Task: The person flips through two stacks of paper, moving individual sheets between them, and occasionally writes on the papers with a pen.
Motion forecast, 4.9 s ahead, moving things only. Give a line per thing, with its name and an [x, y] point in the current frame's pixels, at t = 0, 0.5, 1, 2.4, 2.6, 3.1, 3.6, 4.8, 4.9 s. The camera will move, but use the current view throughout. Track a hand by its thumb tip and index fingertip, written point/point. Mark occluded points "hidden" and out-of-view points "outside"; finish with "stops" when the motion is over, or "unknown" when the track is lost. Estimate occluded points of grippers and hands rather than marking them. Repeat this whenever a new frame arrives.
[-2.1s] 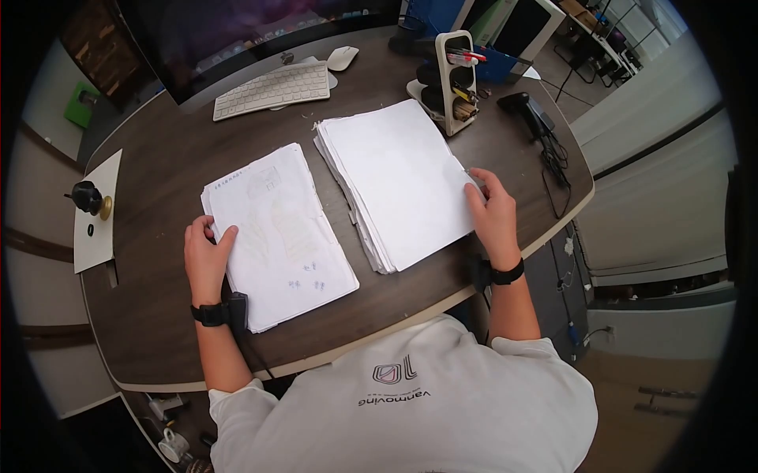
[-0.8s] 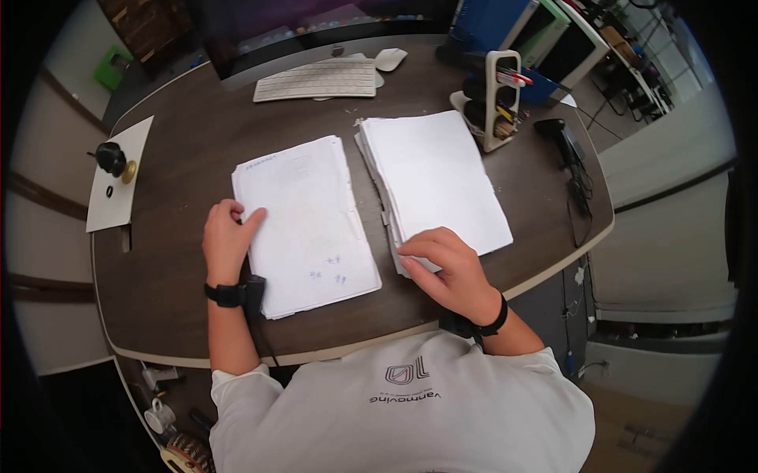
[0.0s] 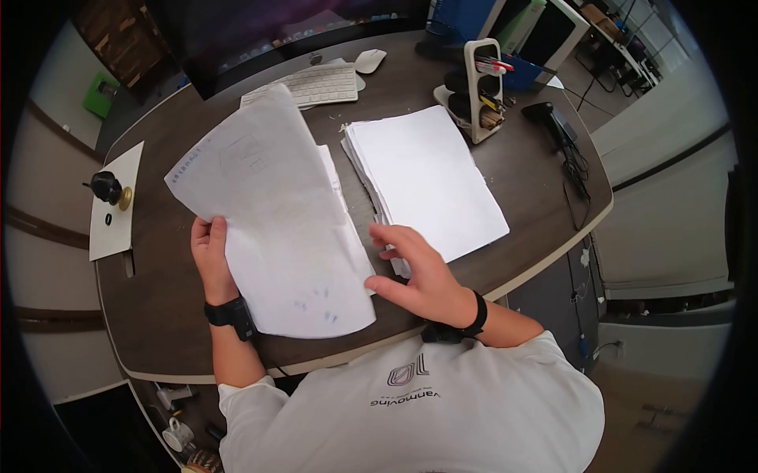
paper sheet with blue notes and faint sketch: [278, 213] [367, 195] [436, 187] [428, 182] [428, 182] [428, 182] hidden hidden hidden
paper sheet with lines of handwriting: hidden [300, 255] [300, 255] [288, 233] [288, 234] [306, 230] [448, 168] [427, 184] [427, 184]
paper sheet with yellow stain: hidden hidden hidden hidden hidden hidden [300, 234] [297, 227] [291, 219]
left hand: [218, 215]/[221, 208] [251, 225]/[256, 220] [258, 227]/[233, 215] [236, 221]/[232, 218] [229, 216]/[228, 210] [224, 217]/[232, 204] [244, 221]/[231, 214] [236, 214]/[237, 212] [226, 213]/[228, 206]
right hand: [375, 275]/[369, 230] [436, 201]/[433, 204] [479, 157]/[481, 159] [398, 254]/[393, 246] [393, 255]/[390, 245] [368, 271]/[365, 261] [506, 177]/[495, 177] [484, 188]/[493, 169] [444, 227]/[448, 201]

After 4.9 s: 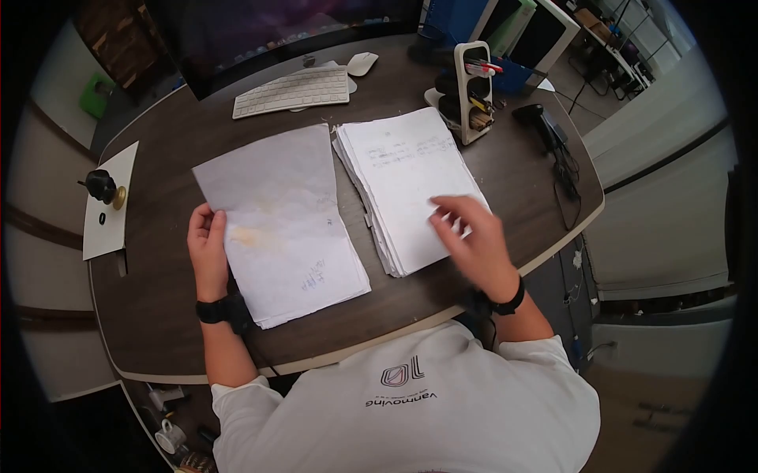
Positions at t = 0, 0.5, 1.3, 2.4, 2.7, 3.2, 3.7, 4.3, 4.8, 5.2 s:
paper sheet with yellow stain: [282, 219] [293, 222] [431, 173] [416, 185] [416, 185] [416, 185] [416, 185] hidden hidden hidden
paper sheet with black and red doodles: hidden hidden [293, 235] [288, 235] [282, 236] [285, 275] [318, 247] [424, 177] [419, 186] [420, 183]
paper sheet with dense number columns: hidden hidden hidden hidden hidden [284, 197] [284, 197] [284, 197] [292, 234] [280, 228]
left hand: [219, 211]/[220, 205] [219, 215]/[224, 203] [245, 227]/[225, 217] [223, 216]/[220, 217] [212, 219]/[212, 217] [218, 223]/[211, 225] [227, 225]/[220, 223] [244, 227]/[225, 218] [234, 222]/[226, 221] [207, 214]/[206, 204]
right hand: [433, 225]/[436, 199] [371, 273]/[383, 272] [492, 191]/[486, 183] [441, 212]/[441, 201] [413, 230]/[407, 222] [344, 287]/[337, 265] [373, 253]/[372, 252] [464, 162]/[460, 164] [459, 170]/[461, 163] [387, 263]/[386, 232]

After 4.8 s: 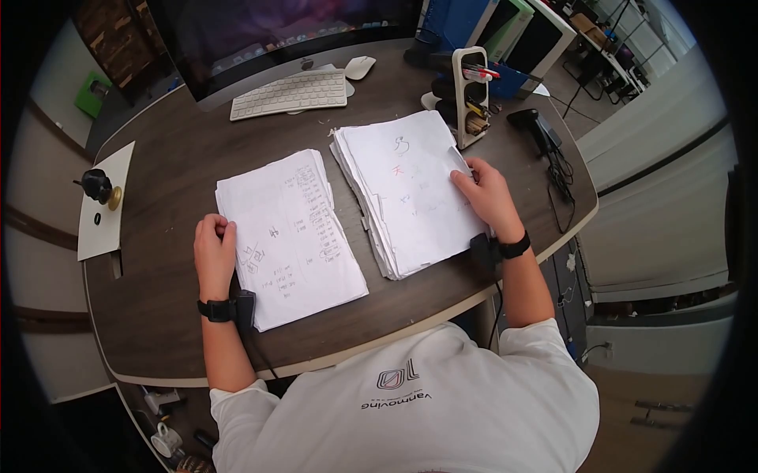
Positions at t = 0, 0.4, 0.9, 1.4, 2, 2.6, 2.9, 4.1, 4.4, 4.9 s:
paper sheet with dense number columns: [290, 236] [278, 230] [288, 224] [421, 172] [418, 184] [415, 189] [415, 189] hidden hidden hidden
paper sheet with leaf sketch and pink marks: hidden hidden hidden [291, 237] [291, 237] [288, 235] [282, 225] [428, 176] [420, 184] [418, 187]
left hand: [231, 224]/[223, 222] [204, 216]/[204, 205] [205, 215]/[207, 198] [236, 223]/[221, 213] [241, 227]/[224, 225] [228, 219]/[224, 220] [219, 213]/[221, 210] [210, 209]/[214, 202] stops
right hand: [456, 174]/[458, 167] [386, 265]/[385, 235] [368, 269]/[378, 275] [489, 201]/[478, 189] [477, 199]/[474, 189] [484, 206]/[491, 188] [421, 244]/[420, 226] [479, 168]/[473, 174] [466, 172]/[466, 170] [463, 180]/[464, 170]

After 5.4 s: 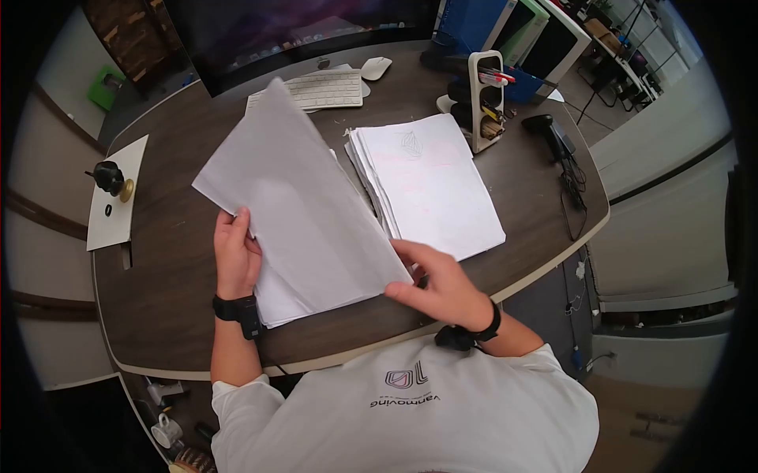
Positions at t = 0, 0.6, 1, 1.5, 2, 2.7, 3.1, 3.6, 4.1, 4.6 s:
blank white paper sheet: [296, 207] [456, 151] [436, 181] [435, 189] [431, 189] [431, 189] [431, 189] hidden hidden hidden
paper sheet with notes and red scribbles: hidden [301, 236] [304, 234] [303, 231] [295, 220] [322, 211] [402, 199] [432, 191] stops
left hand: [240, 209]/[243, 195] [247, 219]/[236, 209] [263, 226]/[240, 207] [257, 226]/[240, 214] [243, 212]/[238, 204] [227, 208]/[222, 189] [248, 211]/[247, 203] [259, 223]/[235, 206] [254, 223]/[234, 206] [240, 212]/[239, 213]
right hand: [386, 288]/[385, 244] [514, 205]/[504, 202] [493, 212]/[487, 207] [492, 221]/[487, 214] [481, 226]/[488, 208] [419, 265]/[415, 266] [494, 224]/[483, 218] [500, 226]/[497, 218] [501, 226]/[501, 215] [463, 251]/[463, 234]

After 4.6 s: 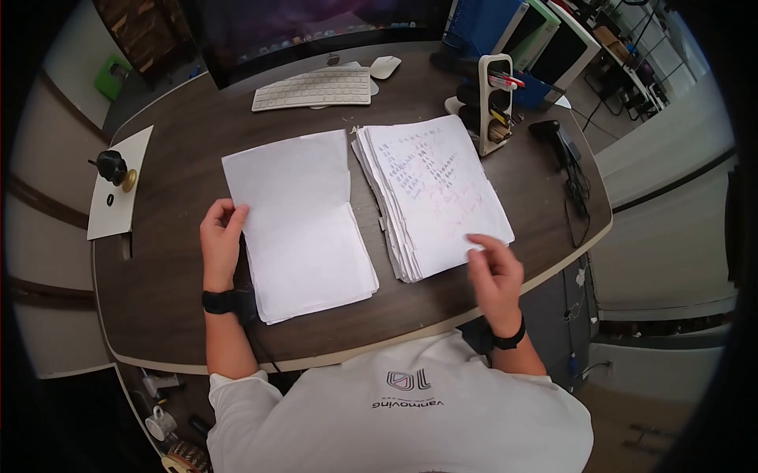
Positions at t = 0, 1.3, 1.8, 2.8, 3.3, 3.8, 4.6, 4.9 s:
blank white paper sheet: [297, 221] [455, 180] [436, 192] [440, 185] hidden hidden hidden hidden
paper sheet with three-column list: hidden [305, 230] [304, 231] [322, 209] [454, 178] [443, 189] [433, 193] [432, 189]
left hand: [243, 206]/[242, 207] [257, 218]/[240, 205] [257, 219]/[238, 207] [229, 205]/[231, 203] [258, 219]/[235, 202] [259, 222]/[236, 199] [256, 218]/[233, 201] [260, 215]/[231, 199]
right hand: [467, 254]/[467, 237] [521, 214]/[511, 211] [498, 216]/[506, 206] [406, 262]/[409, 263] [524, 201]/[516, 195] [504, 202]/[498, 198] [483, 213]/[495, 194] [482, 214]/[493, 193]

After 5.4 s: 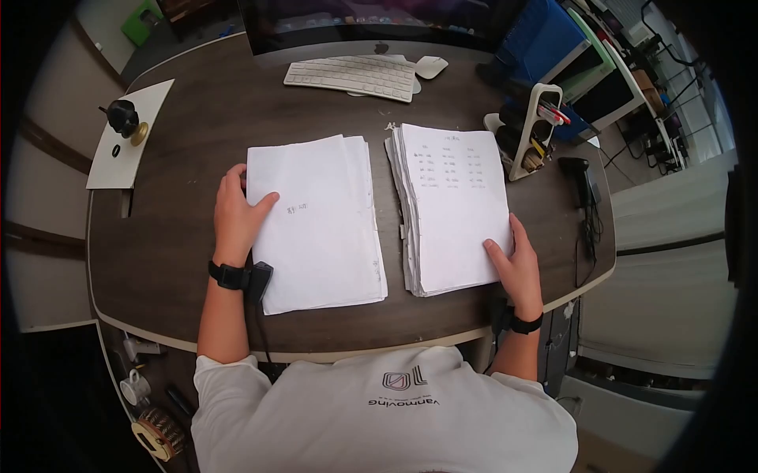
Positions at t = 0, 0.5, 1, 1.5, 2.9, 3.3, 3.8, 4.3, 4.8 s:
paper sheet with two written characters: [310, 221] [297, 219] [355, 221] [469, 201] [474, 214] [474, 214] hidden hidden hidden
blank white paper sheet: hidden hidden [283, 276] [283, 276] [309, 219] [354, 225] [473, 200] [460, 205] [460, 207]
left hand: [272, 195]/[246, 169] [222, 190]/[229, 169] [226, 189]/[232, 179] [272, 198]/[252, 174] [245, 187]/[252, 176] [262, 211]/[271, 182] [264, 192]/[256, 184] [272, 202]/[256, 180] [270, 201]/[257, 180]
right hand: [489, 242]/[512, 217] [442, 276]/[448, 241] [424, 286]/[419, 285] [524, 234]/[517, 226] [375, 313]/[375, 292] [413, 294]/[416, 292] [530, 224]/[522, 220] [514, 217]/[513, 216] [515, 220]/[516, 219]

